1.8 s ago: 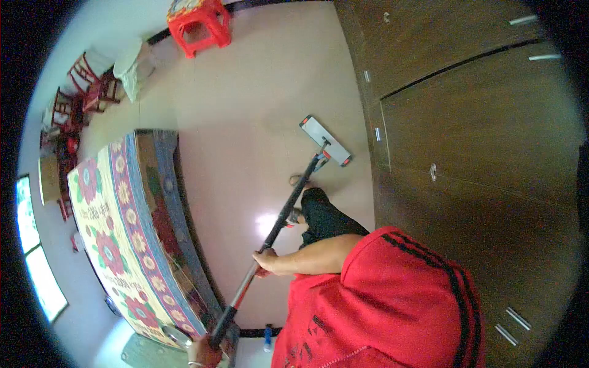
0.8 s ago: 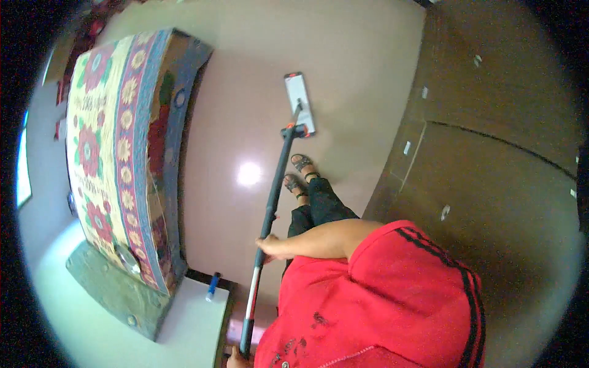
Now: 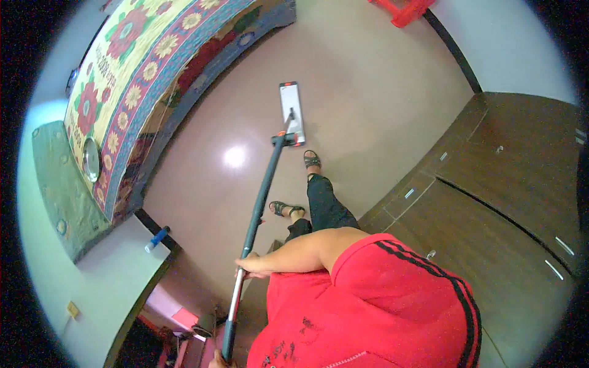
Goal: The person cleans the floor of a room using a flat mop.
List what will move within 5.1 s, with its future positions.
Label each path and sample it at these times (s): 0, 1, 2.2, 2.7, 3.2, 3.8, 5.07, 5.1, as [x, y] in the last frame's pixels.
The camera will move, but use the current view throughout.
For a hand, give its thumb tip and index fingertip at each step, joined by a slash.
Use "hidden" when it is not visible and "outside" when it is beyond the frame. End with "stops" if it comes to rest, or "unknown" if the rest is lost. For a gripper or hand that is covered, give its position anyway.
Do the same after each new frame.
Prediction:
flat mop with long grey handle: [262, 198] [240, 219] [233, 234] [207, 204] [201, 228] [210, 241] [260, 264] [257, 265]
left hand: [230, 356]/[220, 347] [296, 362]/[288, 361] [340, 329]/[331, 329] [254, 296]/[248, 292] [263, 304]/[258, 304] [310, 281]/[306, 283] [395, 297]/[389, 299] [390, 301]/[384, 303]
right hand: [238, 257]/[241, 261] [255, 277]/[260, 276] [271, 265]/[276, 264] [226, 202]/[231, 202] [219, 230]/[222, 226] [241, 250]/[243, 246] [294, 282]/[299, 276] [292, 282]/[297, 276]

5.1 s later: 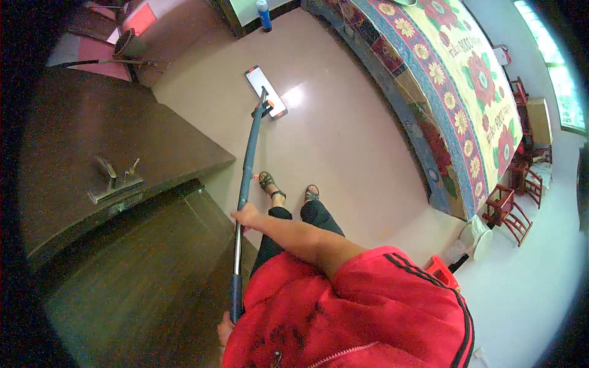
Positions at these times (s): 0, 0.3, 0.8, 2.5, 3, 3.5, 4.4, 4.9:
flat mop with long grey handle: [248, 171] [311, 172] [264, 186] [381, 262] [400, 286] [381, 298] [333, 266] [274, 223]
left hand: [235, 323]/[226, 316] [241, 291]/[236, 282] [156, 305]/[152, 290] [497, 270]/[496, 271] [478, 238]/[479, 243] [475, 272]/[470, 281] [427, 311]/[421, 313] [385, 280]/[371, 284]
right hand: [232, 216]/[239, 221] [287, 189]/[291, 195] [228, 211]/[229, 210] [415, 265]/[415, 264] [416, 275]/[415, 268] [391, 288]/[396, 281] [341, 263]/[346, 260] [288, 232]/[291, 228]

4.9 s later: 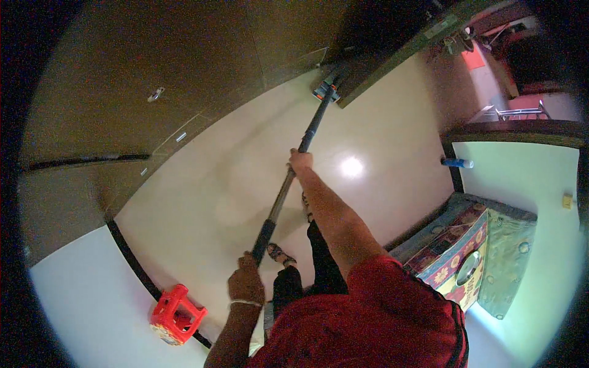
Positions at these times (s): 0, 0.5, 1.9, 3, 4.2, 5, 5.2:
flat mop with long grey handle: [303, 149] [245, 239] [250, 277] [262, 298] [331, 275] [399, 192] [413, 178]
left hand: [243, 284]/[233, 267] outside/[192, 365] outside outside outside [367, 292]/[354, 296] [372, 276]/[358, 276]
right hand: [270, 162]/[273, 165] [219, 273]/[228, 273] [247, 286]/[254, 279] [252, 340]/[257, 341] [301, 308]/[299, 310] [374, 196]/[373, 199] [386, 189]/[386, 194]

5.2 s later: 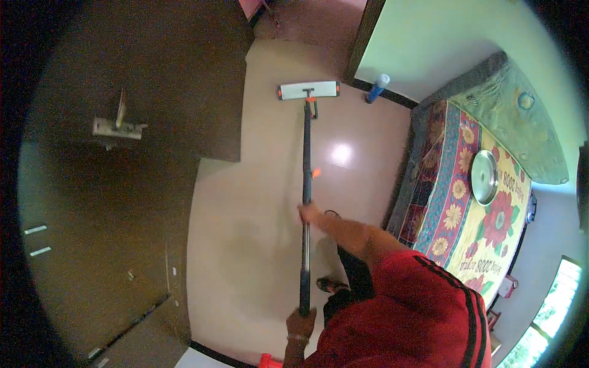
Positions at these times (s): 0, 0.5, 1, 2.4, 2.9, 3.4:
flat mop with long grey handle: [307, 177] [287, 187] [267, 88] [249, 149] [247, 197] [203, 230]
dark wooden door with metal handle: [152, 83] [152, 83] [152, 83] [148, 108] [117, 86] [117, 86]
left hand: [316, 310]/[306, 314] [273, 329]/[269, 334] [256, 172]/[252, 185] [65, 160]/[62, 139] [94, 201]/[102, 184] [166, 353]/[158, 350]
right hand: [297, 206]/[301, 211] [278, 239]/[279, 243] [258, 111]/[260, 116] [240, 154]/[239, 160] [245, 172]/[244, 178] [207, 236]/[207, 244]

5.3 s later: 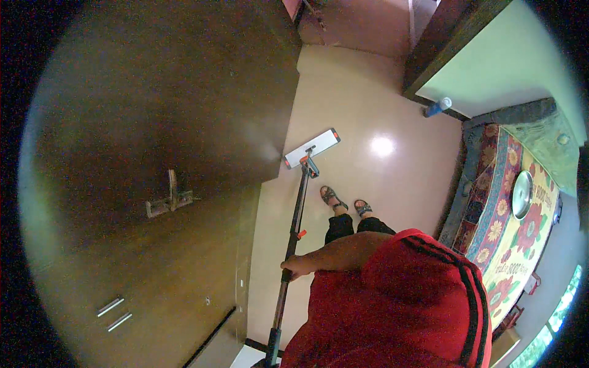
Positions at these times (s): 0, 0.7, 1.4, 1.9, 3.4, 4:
flat mop with long grey handle: [294, 235] [300, 130] [338, 115] [323, 111] [347, 64] [330, 149]
left hand: [277, 365]/[273, 362] [256, 257]/[247, 256] [266, 260]/[255, 260] [243, 235]/[230, 234] [291, 158]/[278, 156] [212, 224]/[206, 214]
right hand: [286, 279]/[286, 272] [285, 150]/[288, 157] [309, 162]/[304, 160] [306, 127]/[307, 133] [328, 82]/[330, 88] [302, 154]/[301, 159]

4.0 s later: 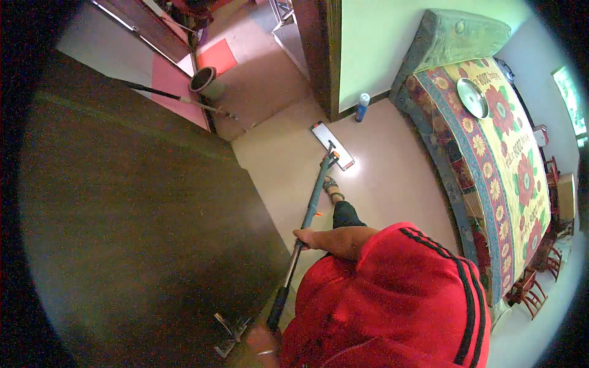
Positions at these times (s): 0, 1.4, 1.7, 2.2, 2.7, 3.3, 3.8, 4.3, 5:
flat mop with long grey handle: [310, 213] [330, 163] [360, 165] [332, 183] [398, 167] [388, 202] [348, 200] [407, 200] [321, 191]
left hand: [275, 328]/[264, 325] [211, 196]/[208, 181] [255, 210]/[253, 191] [219, 255]/[214, 239] [349, 231]/[340, 231] [269, 216]/[272, 226] [205, 231]/[204, 216] [321, 239]/[317, 232] [205, 275]/[199, 257]
right hand: [294, 232]/[297, 236] [296, 175]/[296, 181] [324, 172]/[325, 177] [295, 188]/[295, 197] [374, 171]/[372, 176] [348, 193]/[345, 201] [305, 192]/[301, 198] [381, 199]/[380, 206] [275, 201]/[272, 210]

